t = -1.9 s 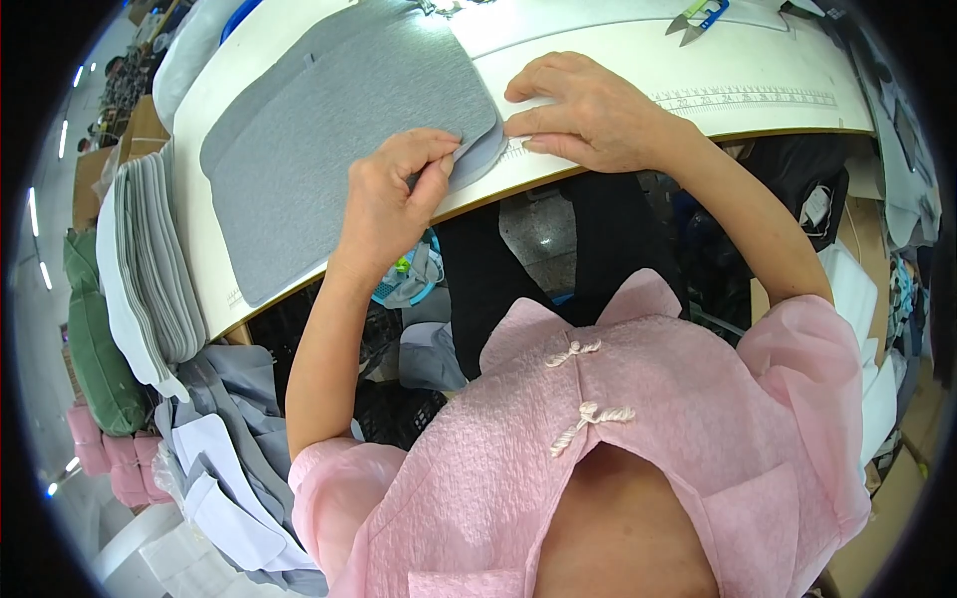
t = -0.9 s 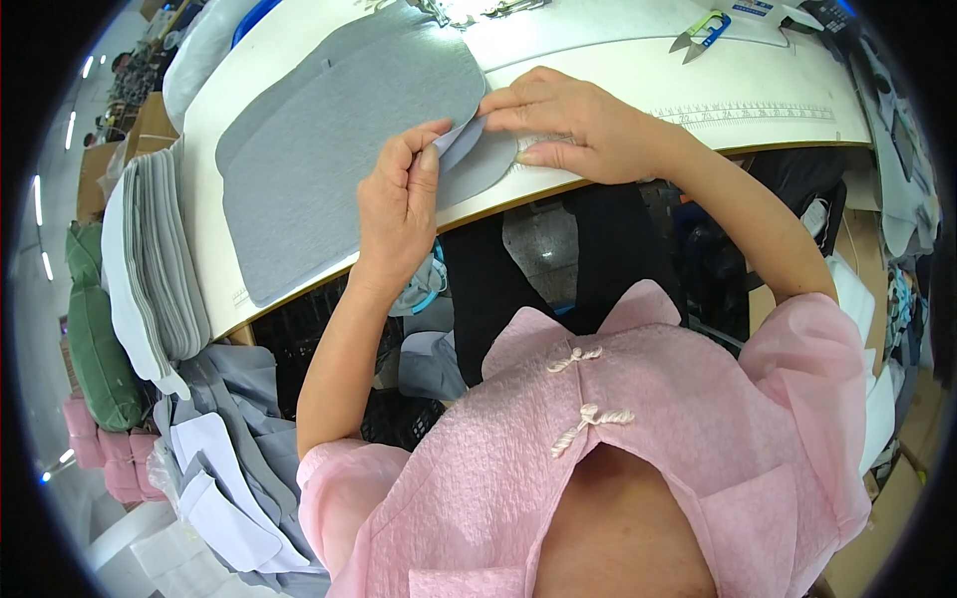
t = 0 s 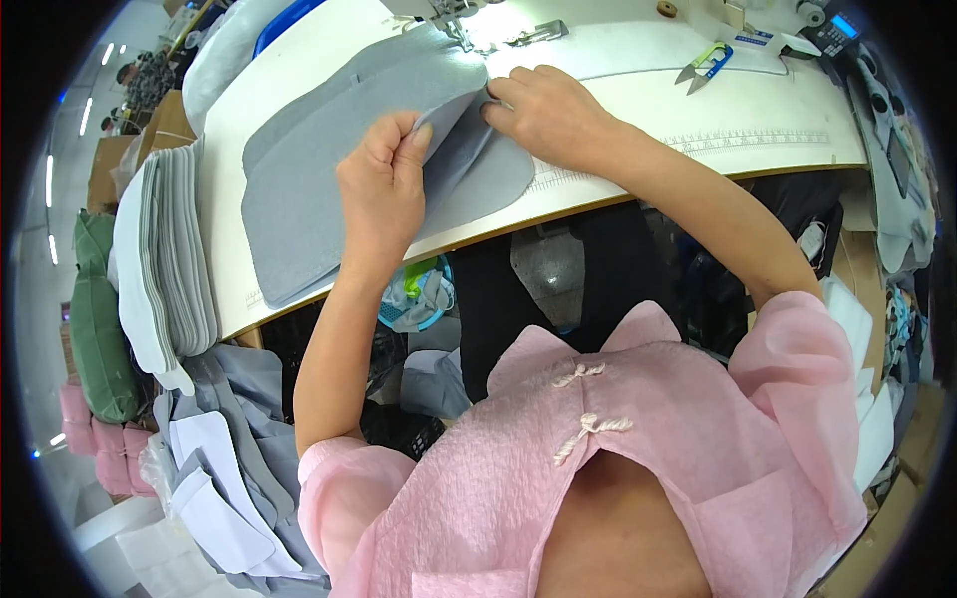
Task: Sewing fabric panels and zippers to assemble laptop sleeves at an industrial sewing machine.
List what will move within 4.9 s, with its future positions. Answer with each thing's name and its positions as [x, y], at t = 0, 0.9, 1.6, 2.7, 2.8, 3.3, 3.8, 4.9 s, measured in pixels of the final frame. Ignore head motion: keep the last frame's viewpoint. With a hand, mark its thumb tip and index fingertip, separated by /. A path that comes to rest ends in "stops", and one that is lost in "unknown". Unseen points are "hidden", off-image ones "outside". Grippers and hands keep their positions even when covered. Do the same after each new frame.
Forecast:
grey fabric laptop sleeve: [351, 152] [358, 147] [362, 149] [380, 155] [380, 156] [381, 157] [371, 165] [324, 105]
left hand: [422, 128]/[424, 126] [447, 144]/[450, 134] [459, 146]/[461, 138] [493, 191]/[502, 178] [492, 190]/[500, 177] [494, 198]/[505, 182] [499, 205]/[505, 191] [462, 88]/[459, 88]
right hand: [512, 123]/[498, 112] [482, 125]/[481, 111] [495, 130]/[503, 116] [554, 220]/[538, 194] [554, 219]/[539, 195] [559, 206]/[544, 184] [552, 189]/[537, 176] [488, 75]/[487, 69]

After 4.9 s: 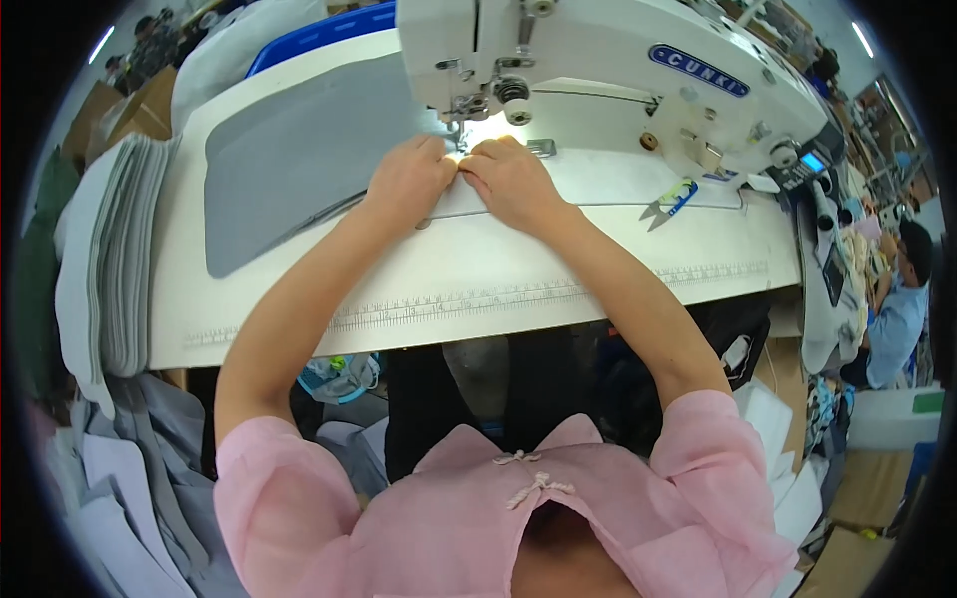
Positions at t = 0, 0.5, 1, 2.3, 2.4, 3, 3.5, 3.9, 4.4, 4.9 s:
grey fabric laptop sleeve: [311, 155] [317, 172] [304, 178] [366, 303] [365, 305] [366, 307] stops
left hand: [444, 179]/[441, 178] [451, 165]/[449, 167] [445, 169]/[450, 160] [432, 455]/[449, 384] [416, 439]/[444, 390] [395, 417]/[421, 381] [424, 428]/[435, 386] [400, 416]/[430, 379] [397, 411]/[430, 384] [418, 420]/[443, 389]
right hand: [472, 172]/[472, 165] [480, 164]/[481, 160] [481, 168]/[481, 165] [469, 383]/[472, 359] [467, 382]/[471, 363] [464, 377]/[471, 355] [460, 386]/[461, 385] [459, 390]/[460, 390] [440, 364]/[430, 355] [453, 365]/[436, 360]

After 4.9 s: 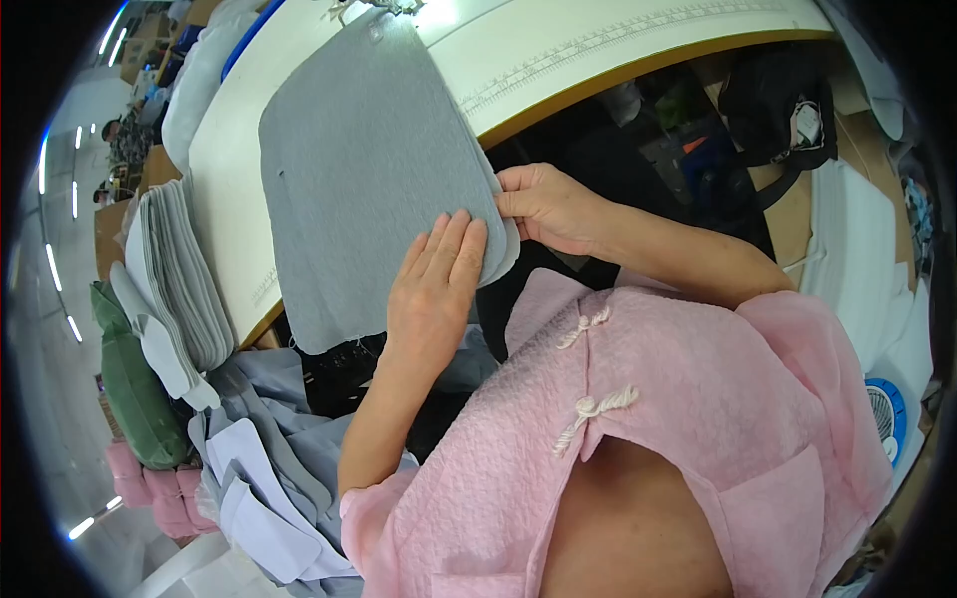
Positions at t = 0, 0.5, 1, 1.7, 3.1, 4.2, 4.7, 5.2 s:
grey fabric laptop sleeve: [374, 182] [381, 195] [378, 184] [376, 189] [354, 138] [343, 105] [293, 73] [291, 77]
left hand: [465, 266]/[474, 222] [480, 261]/[487, 218] [486, 262]/[491, 222] [496, 257]/[492, 224] [426, 47]/[390, 23] [440, 125]/[453, 102] [391, 64]/[402, 46] [347, 68]/[369, 36]
right hand: [481, 197]/[467, 203] [501, 212]/[485, 220] [493, 202]/[488, 219] [534, 222]/[515, 208] [487, 104]/[473, 99] [496, 94]/[479, 86] [425, 38]/[420, 35] [417, 61]/[427, 55]

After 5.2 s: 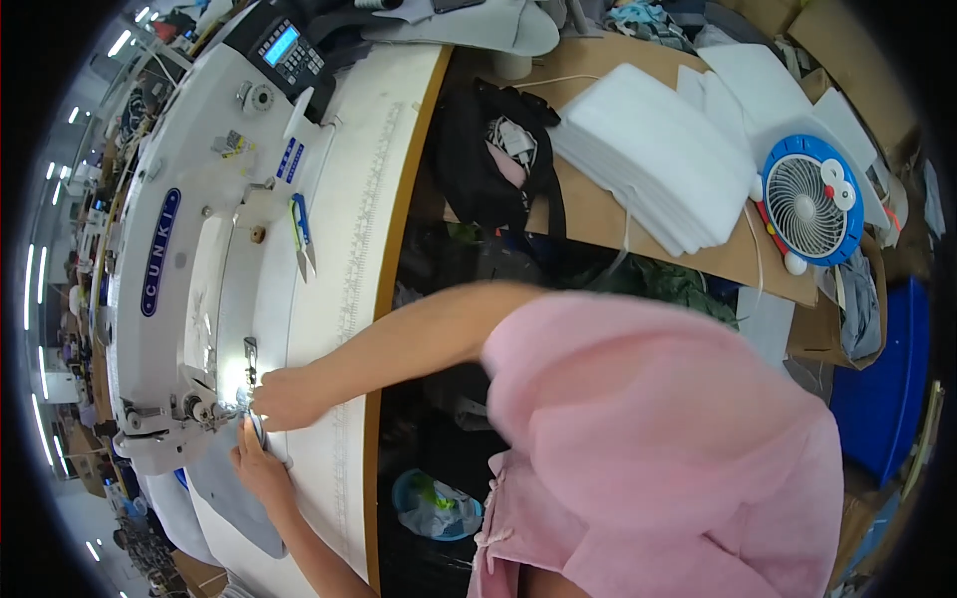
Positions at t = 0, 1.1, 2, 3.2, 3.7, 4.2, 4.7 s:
grey fabric laptop sleeve: [232, 486] [232, 481] [217, 448] [215, 481] [229, 474] stops
white foam padding sheet: [658, 149] [528, 12] [364, 524] [356, 482] hidden hidden hidden
left hand: [255, 447]/[244, 416] [271, 516]/[248, 504] [251, 504]/[233, 498] [257, 534]/[228, 526] [314, 511]/[274, 505] [294, 532]/[266, 529] [300, 533]/[278, 525]

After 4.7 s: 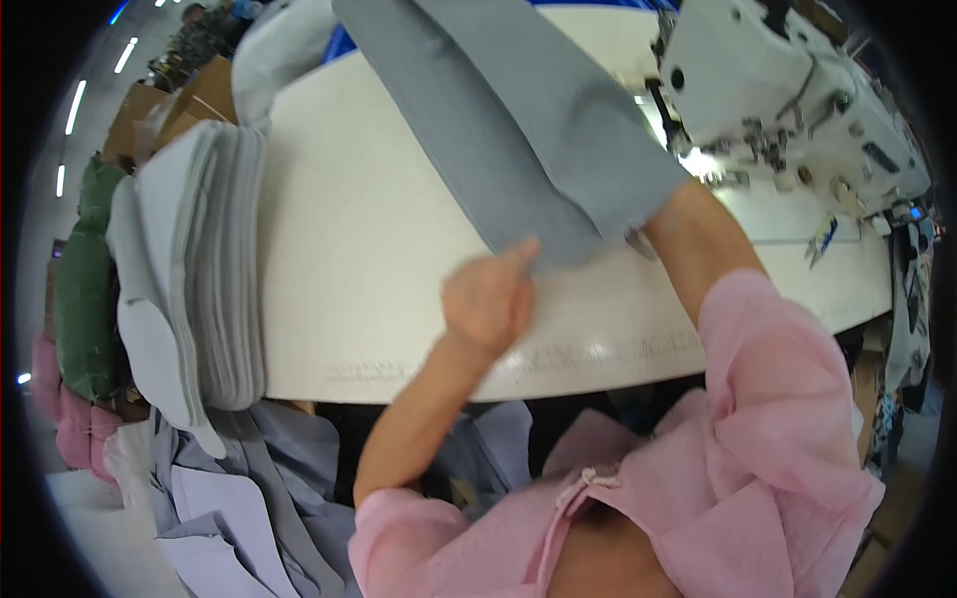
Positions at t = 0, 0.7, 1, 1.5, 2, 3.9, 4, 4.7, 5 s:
grey fabric laptop sleeve: [516, 127] [525, 128] [549, 133] [518, 130] [505, 127] [577, 238] [577, 237] [559, 249] [540, 247]
left hand: [507, 268]/[532, 239] [448, 238]/[459, 225] [502, 244]/[490, 212] [628, 189]/[640, 177] [619, 182]/[630, 168] [583, 267]/[607, 238] [585, 268]/[610, 239] [652, 241]/[637, 216] [654, 237]/[640, 211]
right hand: [546, 172]/[541, 138] [491, 230]/[488, 216] [577, 294]/[569, 257] [665, 207]/[663, 191] [660, 202]/[655, 190] [639, 293]/[639, 249] [638, 294]/[640, 248] [663, 325]/[667, 252] [668, 327]/[671, 250]

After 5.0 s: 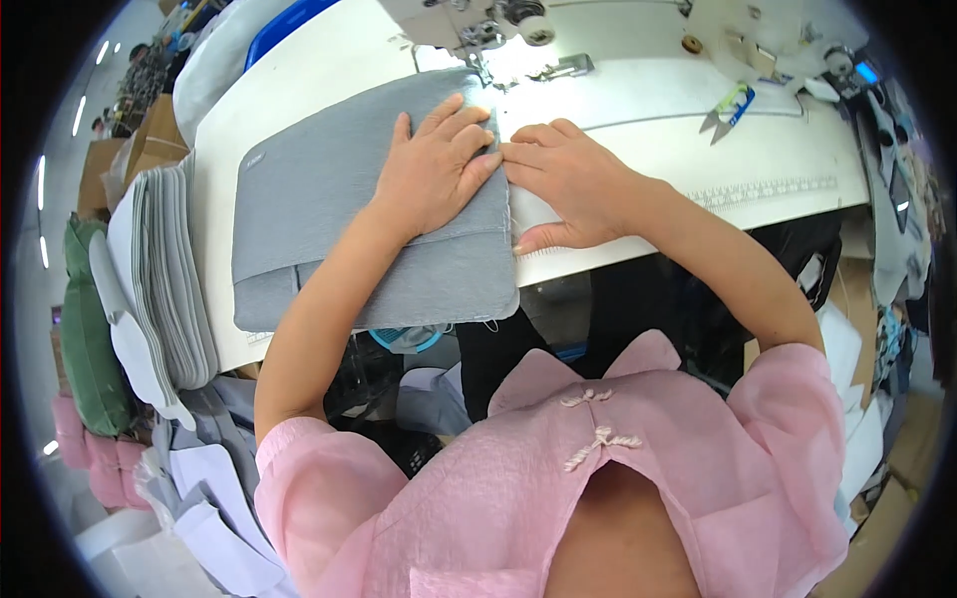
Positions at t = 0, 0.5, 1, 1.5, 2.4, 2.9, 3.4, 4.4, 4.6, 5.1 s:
grey fabric laptop sleeve: [366, 202] [379, 200] [411, 196] [416, 190] [367, 182] [371, 168] [379, 173] [383, 168] [362, 159] [336, 124]
left hand: [493, 159]/[480, 138] [502, 124]/[489, 109] [488, 152]/[488, 136] [483, 187]/[491, 163] [507, 158]/[508, 144] [494, 134]/[496, 116] [494, 190]/[515, 159] [495, 194]/[514, 170] [488, 183]/[502, 162] [470, 119]/[473, 114]
right hand: [521, 249]/[517, 168] [539, 189]/[517, 131] [548, 253]/[535, 182] [532, 234]/[521, 177] [555, 169]/[528, 139] [559, 171]/[541, 148] [557, 163]/[543, 143] [552, 218]/[536, 159] [537, 203]/[528, 148] [505, 143]/[503, 109]

